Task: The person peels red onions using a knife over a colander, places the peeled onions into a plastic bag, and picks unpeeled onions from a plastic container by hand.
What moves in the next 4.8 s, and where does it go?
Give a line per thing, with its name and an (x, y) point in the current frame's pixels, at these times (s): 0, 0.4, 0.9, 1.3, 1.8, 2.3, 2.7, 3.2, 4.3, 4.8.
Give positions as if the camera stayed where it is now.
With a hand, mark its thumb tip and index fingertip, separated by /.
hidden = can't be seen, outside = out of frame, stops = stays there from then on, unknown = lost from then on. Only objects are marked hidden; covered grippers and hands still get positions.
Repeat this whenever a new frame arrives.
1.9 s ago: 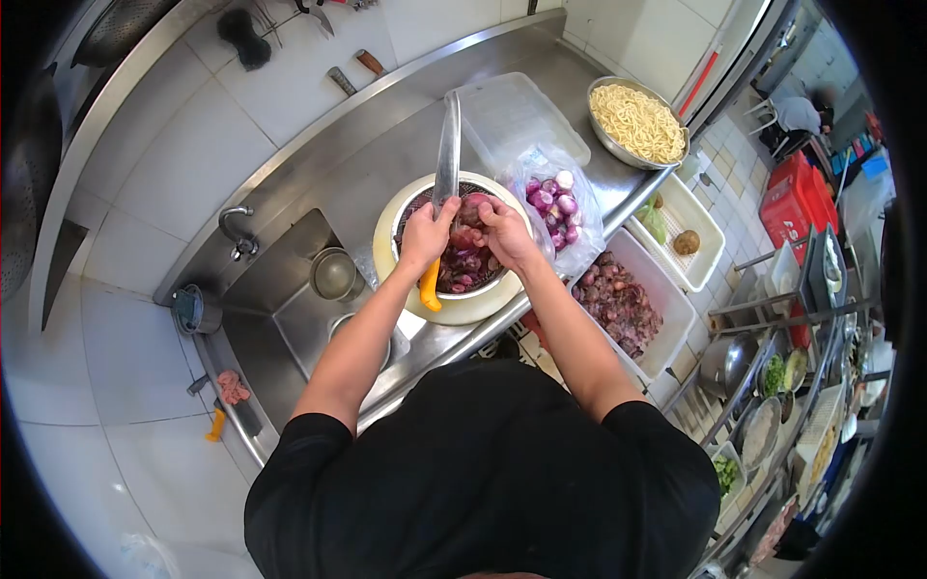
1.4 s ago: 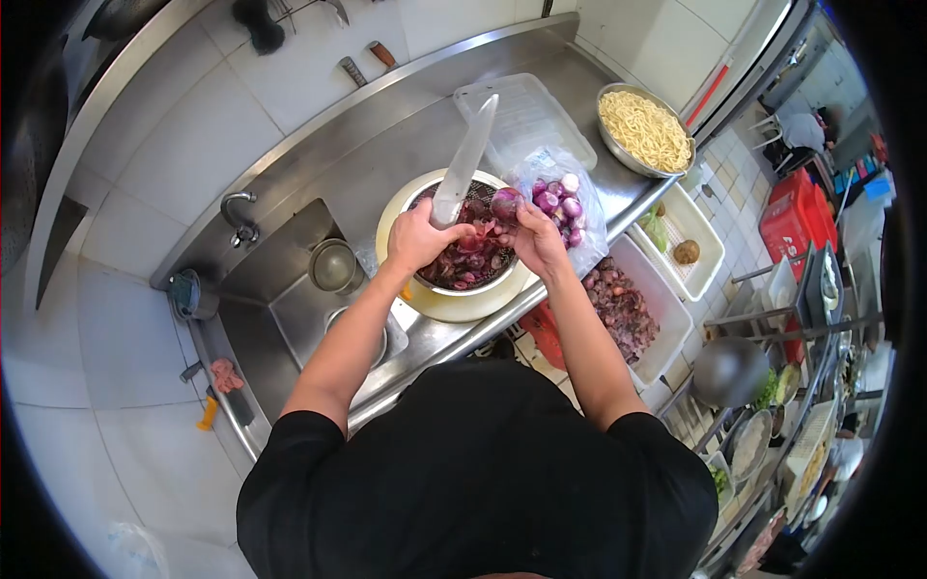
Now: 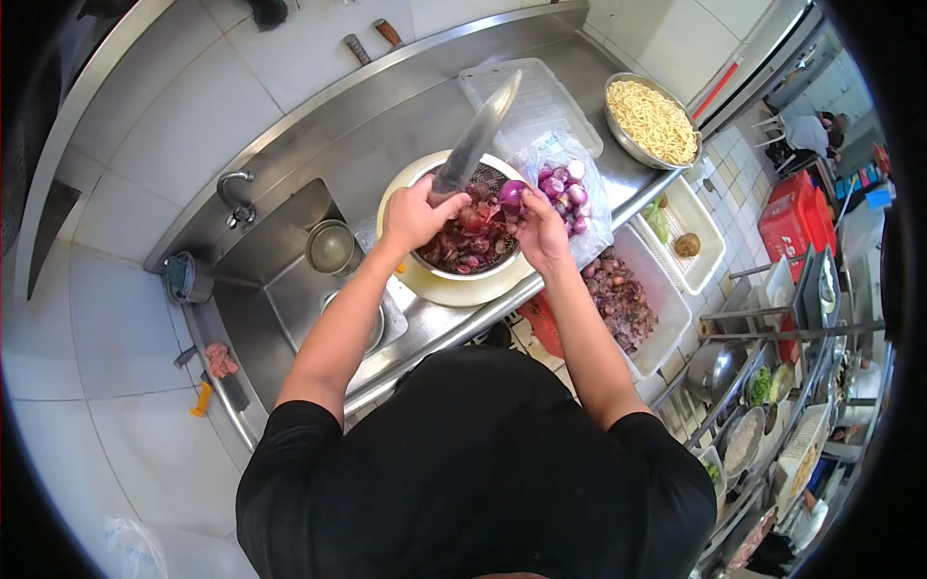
large knife with yellow handle: (453, 174) (481, 177) (443, 170) (451, 176) (483, 181) (490, 188) (492, 192) (431, 166) (478, 195) (485, 192)
red onion: (513, 195) (502, 208) (526, 198) (520, 204) (509, 212) (507, 216) (512, 211) (516, 200) (504, 217) (506, 218)
left hand: (469, 201)/(443, 196) (493, 205)/(461, 187) (442, 172)/(430, 184) (468, 194)/(438, 194) (496, 225)/(471, 194) (493, 220)/(475, 201) (493, 222)/(478, 208) (447, 187)/(438, 187) (494, 232)/(467, 208) (499, 227)/(474, 212)
right hand: (525, 193)/(515, 183) (508, 197)/(492, 193) (544, 188)/(518, 184) (539, 184)/(511, 180) (529, 193)/(498, 202) (521, 198)/(496, 214) (518, 196)/(499, 203) (530, 198)/(509, 190) (513, 208)/(489, 198) (516, 206)/(491, 192)

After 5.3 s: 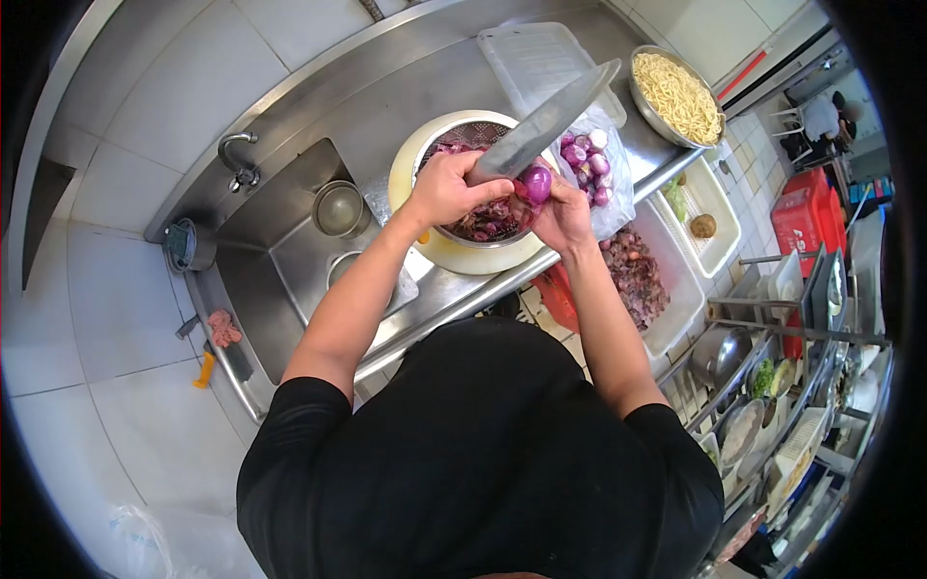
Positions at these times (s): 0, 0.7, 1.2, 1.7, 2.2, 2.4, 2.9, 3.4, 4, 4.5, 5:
large knife with yellow handle: (505, 158) (475, 146) (454, 135) (461, 135) (437, 134) (442, 130) (449, 135) (434, 132) (431, 157) (446, 152) (464, 141)
red onion: (535, 184) (519, 168) (569, 173) (622, 164) hidden hidden hidden hidden hidden hidden hidden
red onion: hidden hidden hidden hidden hidden hidden hidden hidden (614, 245) (639, 224) (492, 170)
left hand: (510, 192)/(497, 179) (490, 166)/(475, 167) (439, 132)/(445, 147) (475, 154)/(450, 154) (450, 146)/(432, 153) (438, 130)/(442, 148) (456, 142)/(451, 158) (443, 144)/(438, 159) (439, 170)/(431, 186) (451, 176)/(440, 184) (491, 181)/(460, 157)
right hand: (552, 171)/(524, 157) (539, 161)/(519, 159) (583, 169)/(573, 165) (620, 164)/(621, 158) (591, 180)/(606, 173) (611, 180)/(630, 164) (620, 266)/(634, 261) (612, 273)/(617, 265) (605, 249)/(617, 243) (641, 230)/(646, 213) (491, 184)/(483, 149)

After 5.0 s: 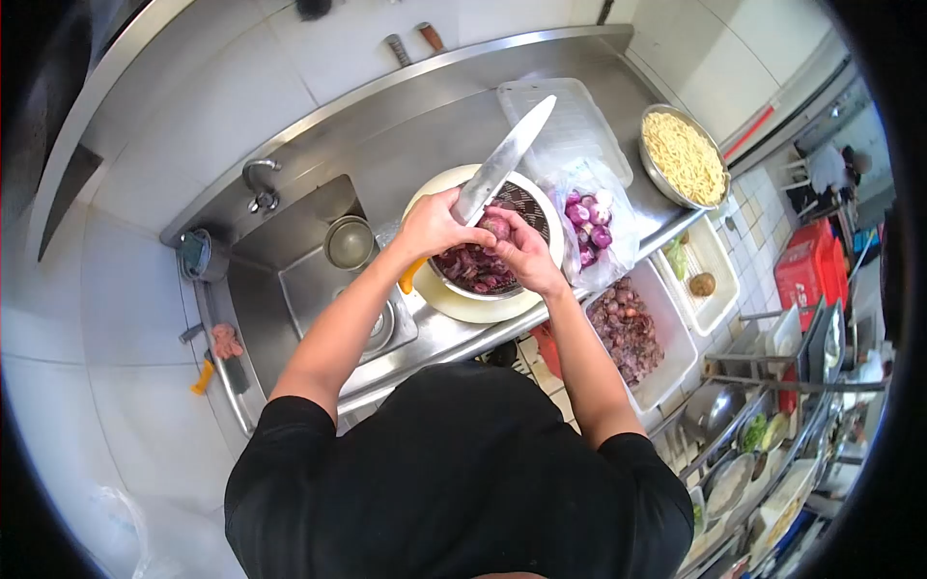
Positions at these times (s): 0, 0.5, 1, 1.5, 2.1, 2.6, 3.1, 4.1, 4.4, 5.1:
large knife with yellow handle: (472, 200) (471, 197) (478, 205) (476, 205) (516, 240) (487, 206) (505, 216) (498, 210) (491, 207) (482, 198)
red onion: (495, 229) (493, 224) (496, 226) (491, 226) (514, 231) (532, 234) (521, 241) (510, 237) (516, 233) (547, 223)
left hand: (493, 240)/(467, 214) (497, 234)/(455, 223) (501, 236)/(468, 223) (486, 219)/(481, 226) (522, 273)/(499, 259) (503, 248)/(471, 213) (516, 254)/(479, 227) (501, 233)/(502, 229) (502, 223)/(498, 225) (499, 219)/(462, 211)
right hand: (493, 243)/(489, 209) (489, 243)/(493, 205) (492, 246)/(496, 210) (479, 244)/(490, 209) (530, 212)/(516, 208) (554, 221)/(526, 217) (524, 224)/(508, 235) (518, 236)/(500, 222) (513, 234)/(511, 217) (554, 230)/(548, 203)

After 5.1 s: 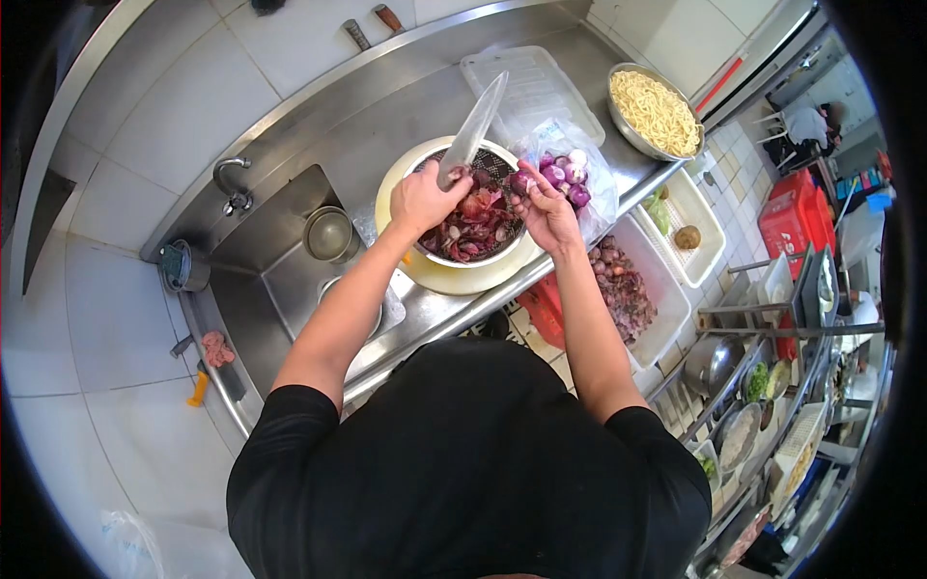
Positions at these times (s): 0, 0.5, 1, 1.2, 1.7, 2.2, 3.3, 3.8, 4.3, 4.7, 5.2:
large knife with yellow handle: (453, 165) (442, 163) (489, 175) (494, 177) (500, 193) (490, 175) (453, 162) (473, 170) (485, 174) (487, 183) (481, 175)
red onion: (521, 182) (518, 193) (509, 208) (508, 208) (512, 212) (507, 204) (502, 189) (497, 193) (501, 196) (507, 197) (499, 197)
left hand: (473, 183)/(435, 181) (465, 180)/(429, 174) (494, 219)/(474, 186) (497, 220)/(467, 189) (489, 218)/(475, 200) (492, 211)/(467, 192) (467, 178)/(441, 174) (488, 209)/(469, 180) (484, 207)/(462, 190) (485, 216)/(468, 198) (484, 206)/(456, 189)
right hand: (530, 187)/(521, 163) (526, 196)/(514, 172) (517, 209)/(496, 185) (520, 210)/(495, 185) (519, 200)/(500, 180) (524, 208)/(492, 186) (520, 183)/(496, 174) (512, 188)/(496, 179) (510, 187)/(491, 186) (512, 182)/(498, 183) (506, 185)/(491, 187)

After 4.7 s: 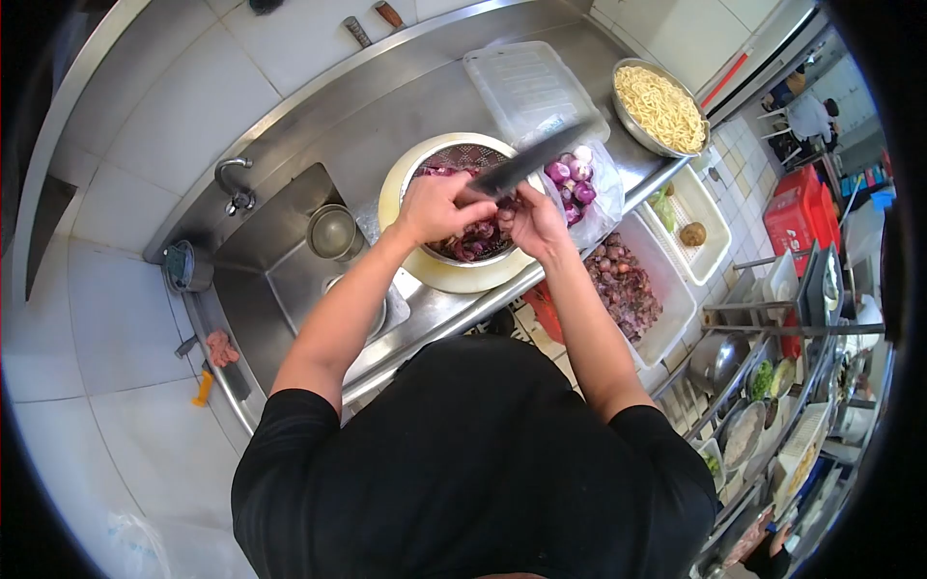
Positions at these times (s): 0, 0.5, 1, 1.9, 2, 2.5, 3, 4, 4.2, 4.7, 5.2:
large knife with yellow handle: (491, 182) (485, 174) (503, 200) (486, 174) (488, 177) (485, 174) (460, 167) (475, 167) (478, 167) (450, 161) (475, 158)
left hand: (489, 215)/(471, 197) (488, 206)/(460, 188) (491, 224)/(473, 213) (492, 223)/(472, 189) (490, 224)/(477, 190) (492, 209)/(479, 194) (470, 194)/(459, 189) (482, 210)/(465, 183) (480, 203)/(466, 183) (460, 184)/(451, 177) (490, 189)/(471, 172)
right hand: (516, 180)/(502, 182) (510, 184)/(495, 186) (513, 182)/(497, 181) (522, 191)/(489, 184) (526, 192)/(488, 182) (523, 188)/(494, 177) (535, 174)/(516, 167) (500, 182)/(491, 188) (499, 181)/(494, 188) (519, 174)/(495, 179) (506, 182)/(495, 179)

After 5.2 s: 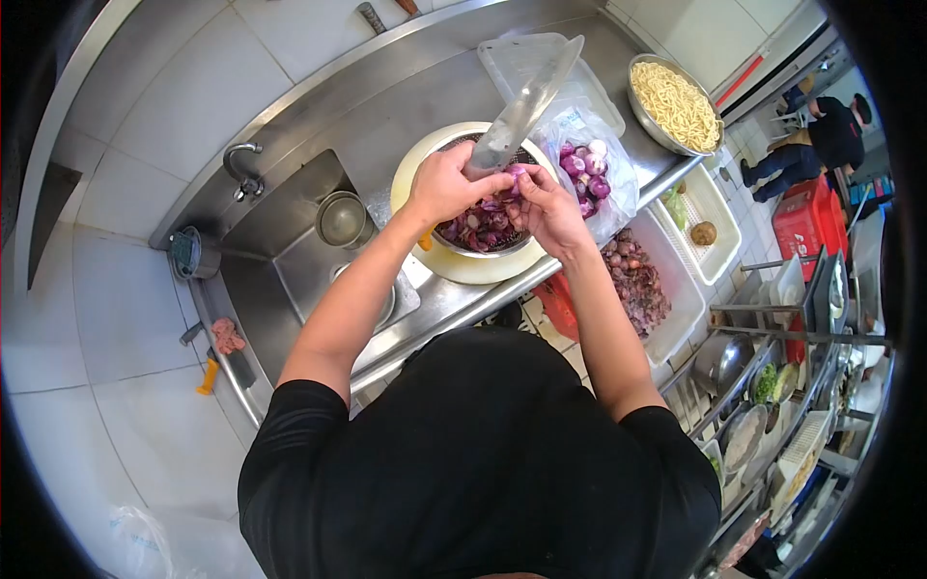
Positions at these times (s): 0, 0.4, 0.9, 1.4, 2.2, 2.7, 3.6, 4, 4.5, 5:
large knife with yellow handle: (494, 148) (456, 131) (460, 140) (500, 151) (497, 146) (473, 135) (502, 166) (477, 129) (456, 146) (444, 138)
red onion: (519, 178) (535, 175) (539, 170) (529, 172) (526, 171) (529, 175) (534, 173) (550, 175) (611, 163) hidden
left hand: (509, 179)/(488, 162) (472, 139)/(450, 144) (486, 159)/(460, 149) (519, 182)/(503, 162) (514, 171)/(506, 158) (490, 146)/(486, 153) (517, 173)/(512, 183) (492, 141)/(485, 155) (463, 156)/(442, 170) (467, 161)/(444, 153)
right hand: (525, 173)/(513, 170) (547, 180)/(531, 151) (558, 174)/(535, 152) (527, 188)/(533, 160) (517, 186)/(544, 160) (520, 190)/(541, 161) (527, 184)/(541, 164) (543, 182)/(561, 157) (598, 164)/(618, 158) (615, 172)/(635, 161)

